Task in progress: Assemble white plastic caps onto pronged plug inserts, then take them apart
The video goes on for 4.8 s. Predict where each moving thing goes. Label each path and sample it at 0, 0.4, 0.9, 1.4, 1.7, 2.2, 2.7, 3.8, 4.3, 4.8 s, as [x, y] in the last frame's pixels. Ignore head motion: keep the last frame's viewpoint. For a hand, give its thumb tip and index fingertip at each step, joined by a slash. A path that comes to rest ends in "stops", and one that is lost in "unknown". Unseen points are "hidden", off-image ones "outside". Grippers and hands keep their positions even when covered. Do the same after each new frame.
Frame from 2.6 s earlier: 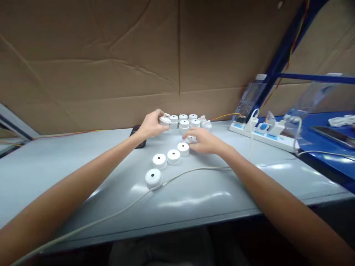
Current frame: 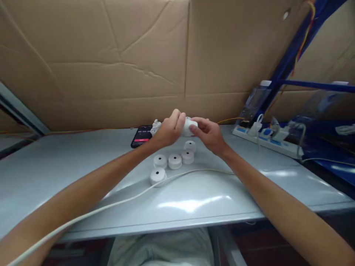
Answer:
white round plastic cap: [191, 127] [201, 132] [196, 144] [199, 144] stops
white round plastic cap: [189, 125] [189, 125] [189, 125] [189, 125] [189, 124] [208, 116] [205, 116] [196, 129] [192, 135] [190, 138]
white pronged plug insert: [185, 126] [178, 120] [168, 127] [165, 125] [164, 124] hidden hidden hidden hidden hidden
white pronged plug insert: [189, 132] [189, 132] [189, 132] [189, 132] [194, 130] [205, 125] [196, 117] [185, 111] [176, 122] hidden
left hand: [187, 117]/[185, 124] [179, 117]/[181, 119] [169, 134]/[168, 129] [184, 132]/[182, 125] [193, 132]/[186, 127] [207, 127]/[210, 116] [195, 123]/[198, 114] [186, 109]/[186, 108] [177, 124]/[176, 118] [182, 127]/[182, 118]
right hand: [189, 125]/[189, 126] [203, 137]/[194, 133] [197, 153]/[182, 141] [185, 156]/[183, 146] [190, 132]/[192, 128] [201, 113]/[202, 121] [208, 104]/[205, 112] [197, 133]/[190, 124] [191, 139]/[190, 132] [192, 142]/[189, 139]

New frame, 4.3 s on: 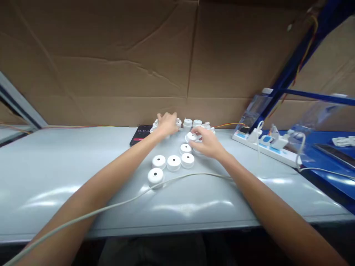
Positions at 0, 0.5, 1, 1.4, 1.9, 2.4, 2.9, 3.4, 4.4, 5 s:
white round plastic cap: [187, 123] [187, 123] [194, 121] [206, 123] [197, 128] [206, 130] [213, 139] [224, 152] [224, 152] hidden
white round plastic cap: [199, 128] [199, 128] [199, 128] [199, 128] [199, 128] [199, 128] [199, 128] [200, 129] [210, 119] [203, 134]
white pronged plug insert: [187, 128] [187, 128] [192, 127] [198, 125] [176, 118] [179, 129] [179, 130] [177, 133] stops
white pronged plug insert: hidden hidden hidden hidden hidden hidden [198, 135] [200, 134] [193, 109] [189, 124]
left hand: [177, 126]/[176, 120] [182, 129]/[183, 120] [195, 129]/[195, 118] [207, 127]/[203, 122] [178, 120]/[179, 115] [180, 134]/[180, 127] [179, 136]/[178, 129] [202, 135]/[197, 128] [194, 107]/[193, 113] [189, 129]/[190, 120]
right hand: [191, 141]/[190, 135] [192, 144]/[188, 141] [193, 129]/[196, 126] [209, 111]/[206, 125] [199, 135]/[193, 130] [203, 135]/[201, 134] [213, 135]/[214, 134] [209, 129]/[208, 129] [210, 126]/[206, 120] [202, 138]/[201, 130]

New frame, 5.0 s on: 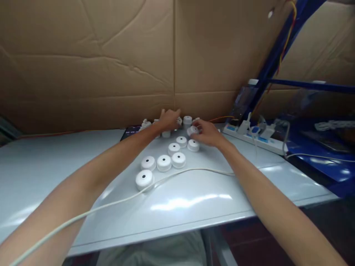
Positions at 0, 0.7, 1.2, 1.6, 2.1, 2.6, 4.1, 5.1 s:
white round plastic cap: [144, 180] [144, 180] [144, 180] [144, 180] [144, 180] [144, 180] [132, 182] [125, 187]
white round plastic cap: [164, 163] [164, 163] [164, 163] [164, 163] [164, 163] [164, 163] [155, 171] [149, 173]
white round plastic cap: [179, 160] [179, 160] [179, 160] [179, 160] [179, 160] [179, 160] [174, 170] [172, 171]
white round plastic cap: [174, 149] [174, 149] [174, 149] [174, 149] [174, 149] [174, 149] [162, 161] [159, 163]
white round plastic cap: [193, 146] [193, 146] [193, 146] [193, 146] [193, 146] [193, 146] [184, 163] [181, 162]
white round plastic cap: [181, 141] [181, 141] [181, 141] [181, 141] [181, 141] [181, 141] [152, 152] [150, 154]
white round plastic cap: [193, 131] [194, 133] [194, 133] [194, 133] [194, 133] [194, 133] [171, 152] [168, 155]
white round plastic cap: [187, 120] [191, 120] [218, 109] [211, 107] [207, 141] [205, 144] stops
white pronged plug insert: [187, 125] hidden hidden [189, 100] [190, 114] [187, 122] [174, 128] [174, 128]
left hand: [179, 126]/[180, 117] [192, 126]/[190, 113] [220, 117]/[217, 107] [190, 89]/[187, 102] [193, 121]/[191, 114] [189, 125]/[190, 116] [155, 165]/[156, 142] [153, 161]/[154, 154]
right hand: [192, 135]/[191, 127] [200, 121]/[201, 120] [219, 95]/[215, 112] [208, 113]/[202, 110] [202, 144]/[199, 138] [200, 135]/[199, 135] [165, 156]/[162, 140] [172, 144]/[174, 146]

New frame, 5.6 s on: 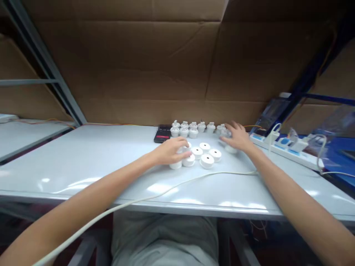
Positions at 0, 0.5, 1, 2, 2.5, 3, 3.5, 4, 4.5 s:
white round plastic cap: [236, 133] [236, 133] [235, 133] [191, 145] [193, 139] stops
white pronged plug insert: [226, 133] [226, 133] [226, 133] [222, 133] [219, 134] [201, 140] stops
left hand: [191, 154]/[190, 150] [189, 153]/[187, 151] [188, 153]/[187, 151] [195, 151]/[193, 141] [193, 145]/[194, 133] [194, 138]/[191, 137] [195, 135]/[189, 140] [195, 147]/[191, 139] [196, 146]/[187, 129]
right hand: [220, 136]/[224, 125] [231, 132]/[237, 123] [235, 138]/[233, 131] [204, 133]/[202, 134] [215, 135]/[216, 129] [193, 147]/[194, 136] [193, 146]/[193, 135] [196, 143]/[198, 137] [199, 136]/[198, 136]

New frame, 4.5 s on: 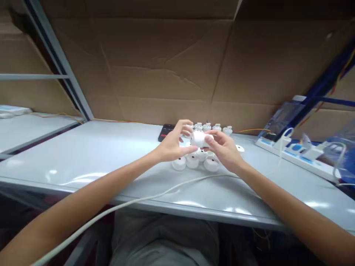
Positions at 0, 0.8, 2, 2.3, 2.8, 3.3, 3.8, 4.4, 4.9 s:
white round plastic cap: [197, 139] [202, 138] [240, 132] stops
white pronged plug insert: [208, 140] [212, 138] [238, 138] [238, 140] [237, 138] stops
white pronged plug insert: [227, 131] [227, 131] [227, 131] [227, 131] [227, 131] [226, 129] [221, 133] [211, 140] [204, 142]
left hand: [203, 147]/[193, 129] [199, 141]/[194, 136] [198, 151]/[199, 141] [197, 153]/[198, 146] [197, 155]/[198, 149] [194, 153]/[194, 149] [199, 148]/[199, 136] [198, 148]/[194, 138] [197, 132]/[195, 147]
right hand: [205, 137]/[204, 136] [202, 143]/[202, 135] [232, 136]/[238, 132] [231, 140]/[237, 134] [233, 134]/[236, 127] [229, 126]/[229, 125] [199, 144]/[195, 137] [209, 143]/[209, 136] [199, 152]/[200, 141]

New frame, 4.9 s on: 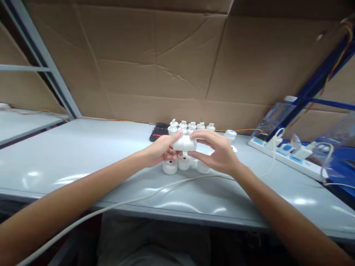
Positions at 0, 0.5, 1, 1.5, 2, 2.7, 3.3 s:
white round plastic cap: [212, 158] [212, 158] [212, 158] [212, 158] [212, 158] [212, 158] [212, 151]
white round plastic cap: [179, 143] [180, 144] [180, 143] [182, 135] [226, 113] [228, 124] [230, 134]
white pronged plug insert: [190, 143] [189, 145] [191, 145] [194, 137] [219, 118] [223, 129] [228, 139]
left hand: [186, 132]/[186, 147] [187, 131]/[184, 149] [189, 135]/[185, 146] [189, 141]/[186, 132] [182, 148]/[184, 134] [182, 152]/[181, 150] [191, 134]/[189, 131]
right hand: [189, 153]/[189, 141] [186, 154]/[186, 142] [185, 151]/[188, 140] [190, 141]/[192, 133] [220, 118]/[222, 112] [208, 146]/[203, 138] [211, 156]/[204, 148]

